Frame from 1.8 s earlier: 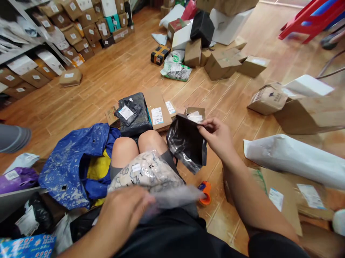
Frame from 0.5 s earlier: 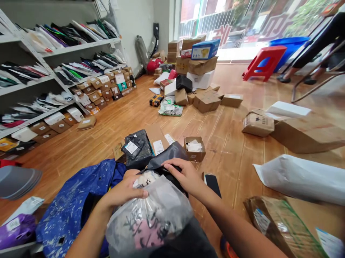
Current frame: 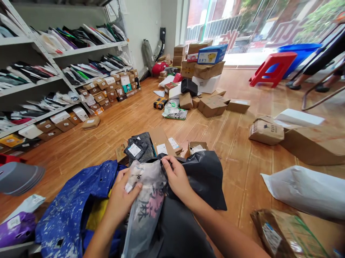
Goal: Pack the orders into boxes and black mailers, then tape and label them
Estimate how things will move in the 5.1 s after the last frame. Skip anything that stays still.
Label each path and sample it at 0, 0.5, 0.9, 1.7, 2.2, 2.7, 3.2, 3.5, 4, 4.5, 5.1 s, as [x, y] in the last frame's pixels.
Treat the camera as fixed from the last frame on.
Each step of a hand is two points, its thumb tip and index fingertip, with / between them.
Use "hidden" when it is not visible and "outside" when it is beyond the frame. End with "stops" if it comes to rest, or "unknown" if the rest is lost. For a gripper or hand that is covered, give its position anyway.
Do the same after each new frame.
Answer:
black plastic mailer bag: [201, 178] [195, 171] [199, 170] [160, 137] [133, 150] [129, 153] [137, 154] [137, 158] [141, 168] [142, 168] [140, 175]
frosted zip bag with pink item: [146, 204] [151, 211] [150, 212] [143, 205] [134, 212] [132, 214] [134, 211] [141, 218] [150, 243] [154, 250] [157, 253]
bagged beige patterned garment: hidden hidden hidden [114, 226] [105, 238] [100, 247] [108, 257] outside outside outside outside
left hand: [141, 182]/[140, 169] [150, 195]/[154, 178] [143, 197]/[154, 183] [133, 176]/[134, 162] [123, 185]/[122, 170] [119, 189]/[117, 175] [118, 184]/[113, 172] [124, 190]/[116, 177] [136, 217]/[137, 202] [139, 203]/[143, 188] [132, 213]/[138, 214]
right hand: [163, 160]/[160, 163] [148, 161]/[146, 167] [156, 156]/[153, 160] [149, 159]/[140, 151] [138, 165]/[137, 162] [136, 161]/[133, 155] [156, 172]/[151, 167] [155, 178]/[150, 177] [149, 202]/[146, 201] [143, 200]/[138, 200] [169, 204]/[159, 186]

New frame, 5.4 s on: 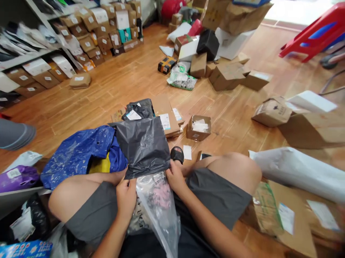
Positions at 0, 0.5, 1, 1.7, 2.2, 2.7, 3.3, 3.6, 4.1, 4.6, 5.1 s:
black plastic mailer bag: [144, 147] [147, 153] [154, 160] [154, 164] [152, 180] [154, 157] [149, 148] [153, 151] [153, 151] [155, 154] [154, 155]
frosted zip bag with pink item: [159, 204] [148, 201] [150, 189] [152, 184] [148, 175] hidden hidden hidden hidden hidden hidden
right hand: [165, 167]/[161, 160] [166, 175]/[163, 168] [168, 175]/[166, 177] [172, 178]/[169, 170] [175, 168]/[170, 160] [207, 176]/[202, 156] [191, 190]/[184, 189] [191, 193]/[187, 196] [169, 200]/[166, 203] [175, 200]/[174, 213] [185, 193]/[183, 190]

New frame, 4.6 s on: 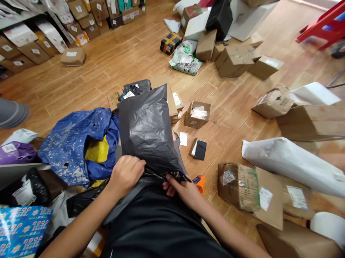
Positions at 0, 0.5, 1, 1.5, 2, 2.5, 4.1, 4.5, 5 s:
left hand: [140, 162]/[141, 160] [129, 174]/[128, 171] [129, 178]/[128, 172] [123, 175]/[127, 170] [128, 181]/[128, 177] [129, 191]/[129, 188] [124, 180]/[122, 172] [138, 190]/[150, 190] [137, 174]/[151, 175]
right hand: [166, 174]/[164, 186] [176, 169]/[174, 168] [177, 165]/[171, 154] [161, 155]/[165, 144] [167, 161]/[174, 145] [130, 189]/[124, 185] [239, 166]/[245, 168] [188, 157]/[173, 158] [177, 160]/[163, 161]

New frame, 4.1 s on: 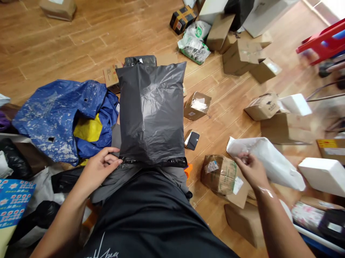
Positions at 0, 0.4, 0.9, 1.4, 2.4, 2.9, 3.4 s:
black plastic mailer bag: [153, 115] [152, 115] [150, 109] [151, 109] [151, 103] [144, 110] [150, 112]
left hand: [121, 159]/[119, 152] [140, 169]/[152, 170] [136, 154]/[151, 156] [125, 175]/[143, 154] [127, 129]/[119, 141] [116, 123]/[116, 125] unknown
right hand: [231, 155]/[236, 158] [188, 143]/[174, 143] [178, 144]/[164, 144] [179, 145]/[166, 141] [174, 127]/[184, 141] [172, 116]/[173, 132] [182, 118]/[170, 132]

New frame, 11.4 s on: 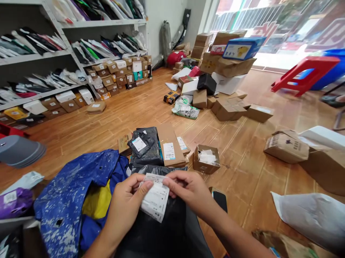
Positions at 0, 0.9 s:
white shipping label: [155, 196] [147, 202]
left hand: [152, 181]/[153, 182] [147, 187]/[146, 178]

